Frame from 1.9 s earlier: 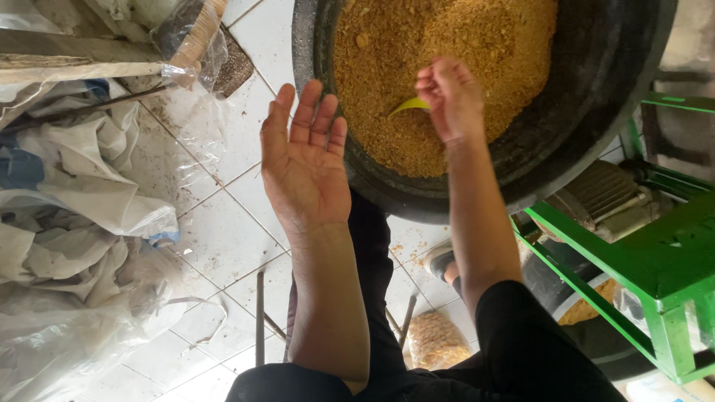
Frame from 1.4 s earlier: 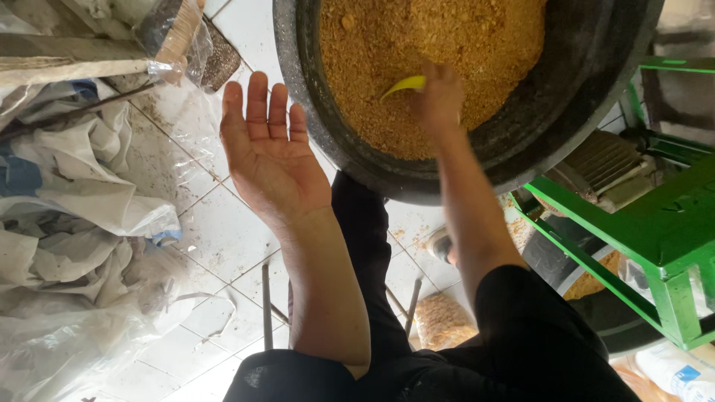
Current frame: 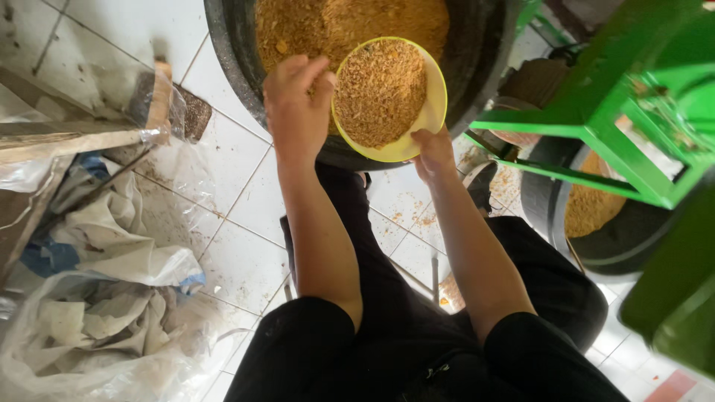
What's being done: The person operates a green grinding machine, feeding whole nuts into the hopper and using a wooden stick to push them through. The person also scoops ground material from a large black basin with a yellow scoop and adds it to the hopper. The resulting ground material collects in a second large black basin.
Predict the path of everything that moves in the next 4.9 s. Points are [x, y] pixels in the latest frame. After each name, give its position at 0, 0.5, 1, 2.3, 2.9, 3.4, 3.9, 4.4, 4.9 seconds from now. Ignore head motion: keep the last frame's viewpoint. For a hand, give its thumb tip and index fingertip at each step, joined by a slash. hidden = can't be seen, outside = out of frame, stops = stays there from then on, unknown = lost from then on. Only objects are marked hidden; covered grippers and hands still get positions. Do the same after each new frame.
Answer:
yellow plastic scoop bowl: [389, 99] [468, 155] outside outside outside outside [507, 352] [524, 381] [490, 346]
clear plastic bag of nuts: [450, 295] [450, 295] [450, 295] [450, 295] [450, 295] [450, 295] [450, 295] [447, 279] [447, 271]
left hand: [330, 77]/[325, 63] [460, 160]/[463, 103] outside [691, 281]/[671, 256] [671, 288]/[662, 255] [698, 360]/[669, 312] outside [504, 364]/[514, 368] [514, 357]/[518, 322]
right hand: [413, 133]/[413, 109] [486, 221]/[488, 180] outside outside outside outside [512, 363]/[538, 364] [516, 397]/outside [498, 370]/[511, 359]

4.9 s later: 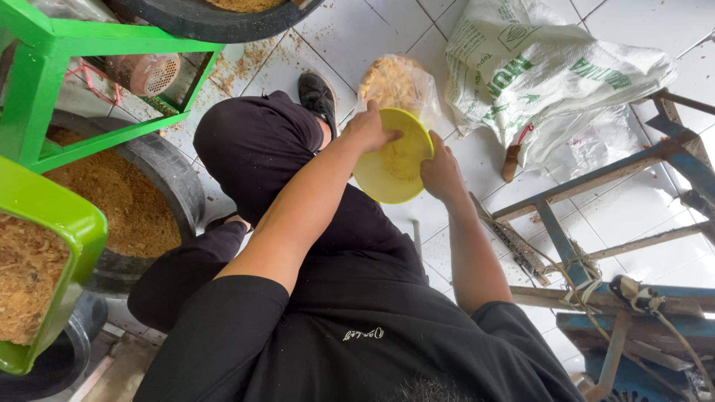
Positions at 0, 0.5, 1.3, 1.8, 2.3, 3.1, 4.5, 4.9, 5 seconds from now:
yellow plastic scoop bowl: [392, 155] [425, 124] [441, 88] [392, 87] [387, 95] [440, 142] [188, 152] outside outside
clear plastic bag of nuts: [397, 89] [391, 86] [399, 85] [354, 67] [363, 83] [417, 115] [327, 269] stops
left hand: [406, 134]/[373, 105] [395, 140]/[366, 110] [410, 112]/[406, 106] [410, 120]/[412, 116] [417, 126]/[414, 127] [408, 108]/[412, 75] unknown
right hand: [424, 157]/[430, 121] [453, 148]/[473, 116] [442, 106]/[431, 68] [407, 114]/[421, 94] [398, 111]/[398, 101] [457, 164]/[463, 138] [218, 189]/[173, 86] outside outside

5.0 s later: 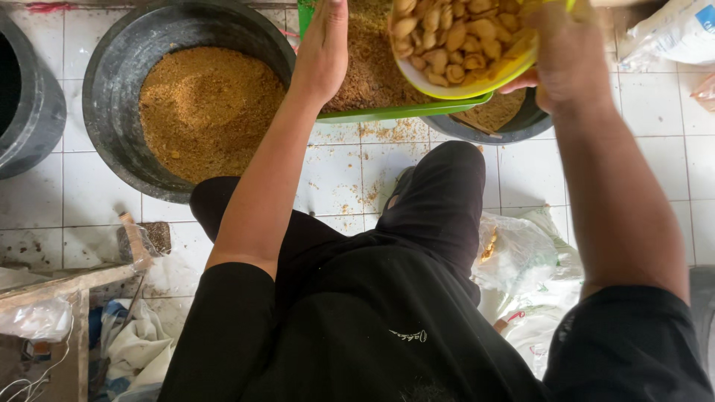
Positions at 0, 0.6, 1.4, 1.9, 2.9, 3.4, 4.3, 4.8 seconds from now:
yellow plastic scoop bowl: [469, 42] [464, 39] [478, 29] [491, 30] [510, 21] [503, 27] [515, 30] [517, 30]
left hand: [339, 7]/outside [411, 36]/outside [405, 62]/[399, 24] [402, 64]/[392, 14] [405, 60]/outside [414, 96]/[405, 5] [390, 81]/[379, 59] [361, 89]/[356, 78]
right hand: [535, 4]/outside [516, 34]/outside [529, 56]/outside [525, 65]/[569, 13] [523, 72]/[560, 36] [516, 67]/[561, 26] [524, 74]/[578, 41] [514, 81]/[570, 58]

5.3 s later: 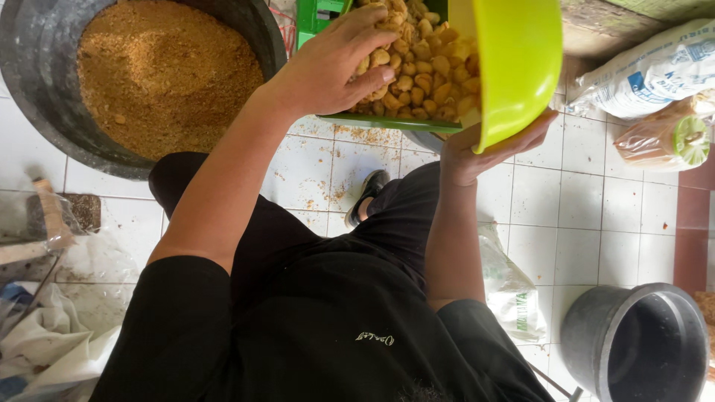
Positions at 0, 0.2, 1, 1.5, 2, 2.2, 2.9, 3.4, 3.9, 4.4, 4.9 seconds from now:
yellow plastic scoop bowl: [508, 65] [487, 63] [589, 245] [459, 296] [456, 256] stops
flat wooden stick: hidden hidden hidden hidden [465, 145] [458, 139] [577, 137] [562, 61] [527, 50] [551, 45] [530, 36]
left hand: [390, 77]/[389, 35] [396, 90]/[394, 31] [415, 104]/[414, 102] [410, 110]/[408, 83] [417, 128]/[401, 77] [413, 127]/[398, 79] [427, 41]/[429, 21] [421, 52]/[412, 50] outside outside/[382, 4] outside/[373, 10]
right hand: [490, 118]/[547, 117] [459, 94]/[545, 104] [577, 274]/[601, 274] [482, 316]/[490, 312] [460, 186]/[468, 182] [444, 158]/[455, 151] [610, 193]/[605, 186] [564, 107]/[591, 93] [522, 93]/[539, 78] [553, 87]/[578, 76] [518, 70]/[546, 56]

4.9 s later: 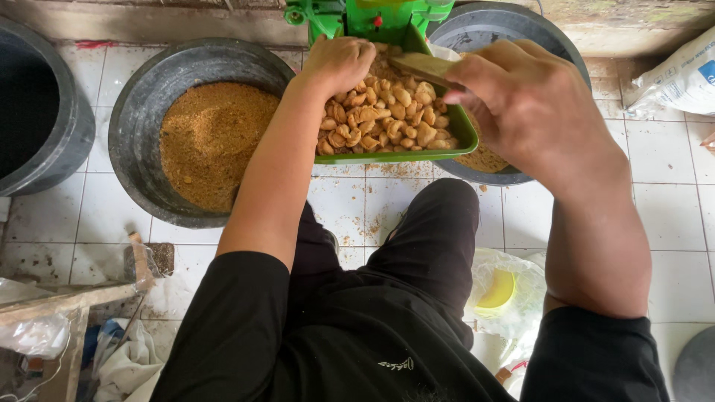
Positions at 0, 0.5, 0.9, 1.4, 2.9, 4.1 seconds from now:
flat wooden stick: [436, 70] [429, 67] [418, 77] [416, 77] [417, 65] [422, 75]
left hand: [368, 42]/[360, 65] [370, 50]/[357, 77] [370, 51]/[360, 71] [370, 54]/[360, 76] [370, 59]/[371, 55] [370, 60]/[369, 55]
right hand: [443, 99]/[457, 83] [434, 87]/[451, 72] [442, 119]/[450, 101] [442, 137]/[444, 119] [450, 127]/[454, 114] [451, 129]/[449, 116]

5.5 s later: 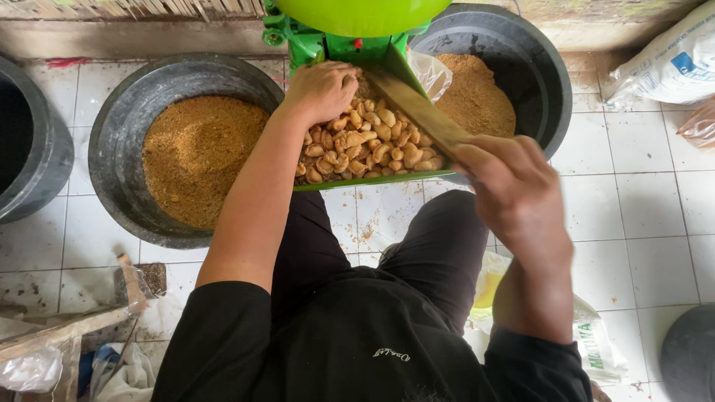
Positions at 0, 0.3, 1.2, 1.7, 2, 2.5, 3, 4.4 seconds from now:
flat wooden stick: [422, 112] [451, 120] [415, 116] [423, 94] [414, 81] [410, 96] [402, 108] [431, 116]
right hand: [459, 163]/[468, 152] [490, 167]/[498, 146] [441, 159]/[452, 149] [432, 119]/[448, 108] [426, 99]/[441, 94] [438, 133]/[450, 120] [433, 163]/[437, 153] [461, 165]/[472, 152]

